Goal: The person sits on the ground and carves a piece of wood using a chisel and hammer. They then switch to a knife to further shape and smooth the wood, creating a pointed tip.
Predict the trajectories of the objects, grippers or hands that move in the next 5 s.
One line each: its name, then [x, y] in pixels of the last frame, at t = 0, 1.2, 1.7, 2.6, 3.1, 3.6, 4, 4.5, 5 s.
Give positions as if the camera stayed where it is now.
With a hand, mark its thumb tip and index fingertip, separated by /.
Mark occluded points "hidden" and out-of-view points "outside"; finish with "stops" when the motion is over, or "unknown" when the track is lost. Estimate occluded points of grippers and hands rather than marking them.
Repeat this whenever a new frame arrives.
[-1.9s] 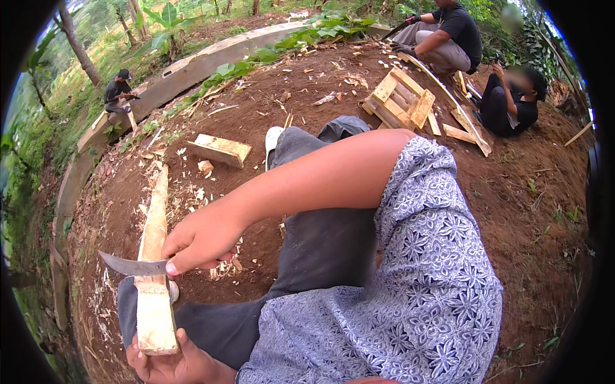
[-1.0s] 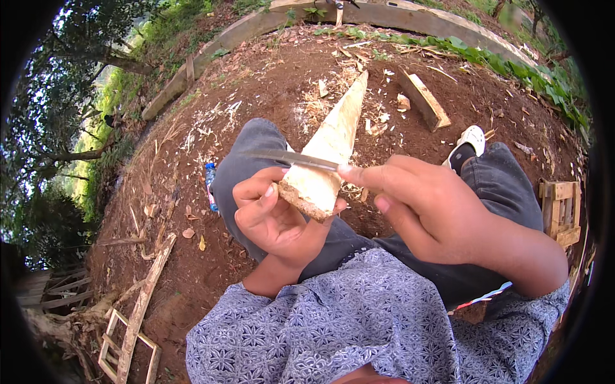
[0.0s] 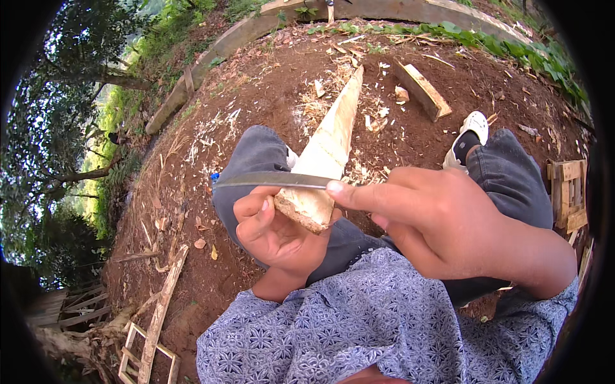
tapered pale wood piece: [327, 151] [329, 151] [329, 150] [343, 152] [339, 152] [339, 153] [341, 156] [343, 154] [339, 149]
curved knife with wooden handle: [319, 182] [317, 187] [333, 167] [361, 147] [348, 170] [356, 159] [359, 154] [360, 157] [333, 186]
left hand: [343, 211]/[266, 205] [345, 209]/[274, 202] [348, 211]/[277, 203] [357, 206]/[299, 198] [354, 207]/[290, 201] [355, 209]/[290, 199] [358, 210]/[295, 201] [357, 209]/[295, 198] [354, 207]/[292, 197]
right hand: [395, 208]/[352, 183] [398, 203]/[357, 181] [406, 193]/[367, 170] [415, 174]/[386, 150] [412, 205]/[373, 179] [412, 195]/[376, 172] [414, 189]/[381, 165] [411, 195]/[378, 173] [408, 203]/[371, 179]

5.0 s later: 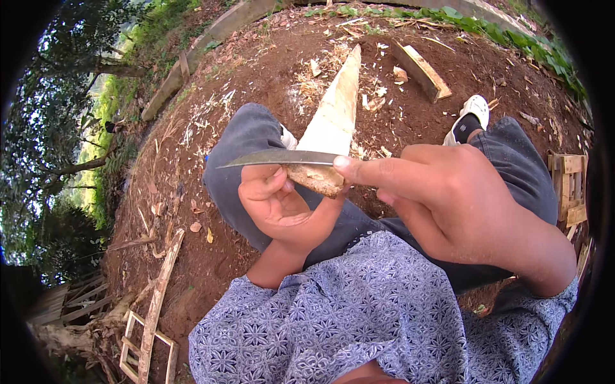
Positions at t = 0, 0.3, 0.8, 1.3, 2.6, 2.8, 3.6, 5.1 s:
tapered pale wood piece: [332, 121] [333, 127] [338, 124] [335, 125] [334, 128] [335, 128] [338, 136] [334, 129]
curved knife with wooden handle: [325, 159] [355, 125] [351, 129] [327, 152] [325, 159] [332, 150] [374, 121] [358, 126]
left hand: [349, 184]/[281, 171] [346, 184]/[284, 171] [350, 186]/[287, 173] [353, 188]/[290, 170] [351, 197]/[286, 179] [352, 200]/[288, 182] [351, 199]/[309, 170] [346, 198]/[294, 165]
right hand: [406, 179]/[366, 152] [406, 174]/[368, 148] [404, 173]/[369, 151] [408, 175]/[369, 152] [407, 168]/[366, 140] [409, 168]/[372, 142] [404, 130]/[389, 119] [380, 139]/[366, 122]

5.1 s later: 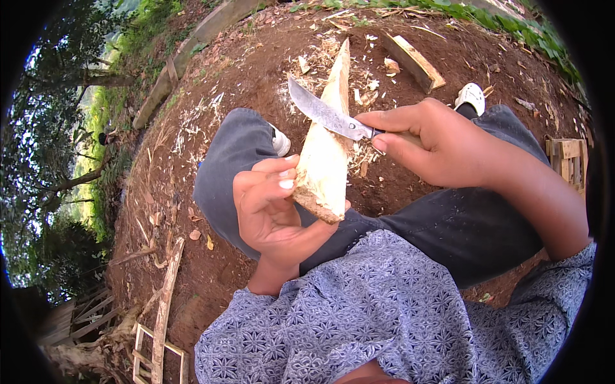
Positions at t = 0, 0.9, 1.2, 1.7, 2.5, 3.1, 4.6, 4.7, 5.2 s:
tapered pale wood piece: [329, 136] [327, 139] [310, 130] [313, 120] [328, 116] [335, 129] [351, 147] [353, 145] [346, 150]
curved knife with wooden handle: [354, 130] [354, 130] [340, 97] [321, 164] [351, 121] [341, 128] [379, 132] [377, 131] [364, 143]
left hand: [346, 207]/[288, 181] [343, 208]/[277, 182] [332, 186]/[254, 177] [331, 175]/[259, 171] [337, 172]/[270, 165] [352, 177]/[288, 167] [357, 205]/[333, 182] [355, 206]/[343, 178] [352, 213]/[339, 185]
right hand: [378, 144]/[362, 124] [382, 141]/[366, 124] [387, 130]/[347, 101] [389, 182]/[349, 157] [392, 145]/[372, 123] [387, 153]/[367, 131] [408, 139]/[400, 137] [397, 142]/[398, 144] [371, 152]/[396, 173]

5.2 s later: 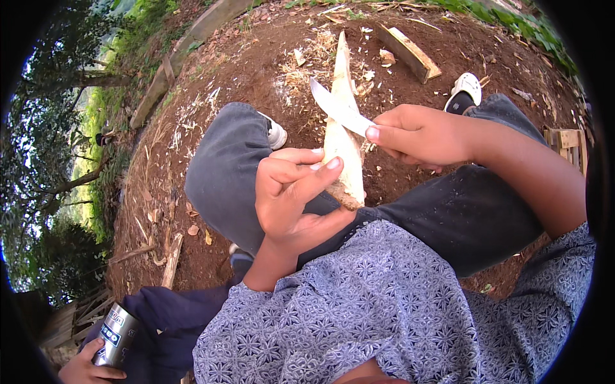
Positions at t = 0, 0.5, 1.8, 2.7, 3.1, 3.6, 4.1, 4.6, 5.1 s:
tapered pale wood piece: [342, 130] [316, 123] [287, 167] [264, 205] [261, 204] [255, 203] [256, 202] [258, 203] [256, 198]
curved knife with wooden handle: [360, 125] [363, 111] [366, 157] [321, 183] [324, 181] [311, 196] [308, 169] [305, 171] [309, 175]
left hand: [350, 195]/[335, 163] [331, 185]/[285, 152] [315, 214]/[252, 213] [228, 299]/[251, 248] [226, 282]/[255, 245] [214, 279]/[250, 249] [204, 269]/[247, 238] [193, 256]/[245, 237] [197, 255]/[247, 237]
right hand: [367, 133]/[393, 155] [375, 121]/[396, 130] [371, 161]/[386, 174] [334, 198]/[348, 191] [336, 199]/[346, 187] [309, 211]/[323, 215] [316, 184]/[338, 178] [315, 187]/[333, 178] [308, 191]/[326, 191]

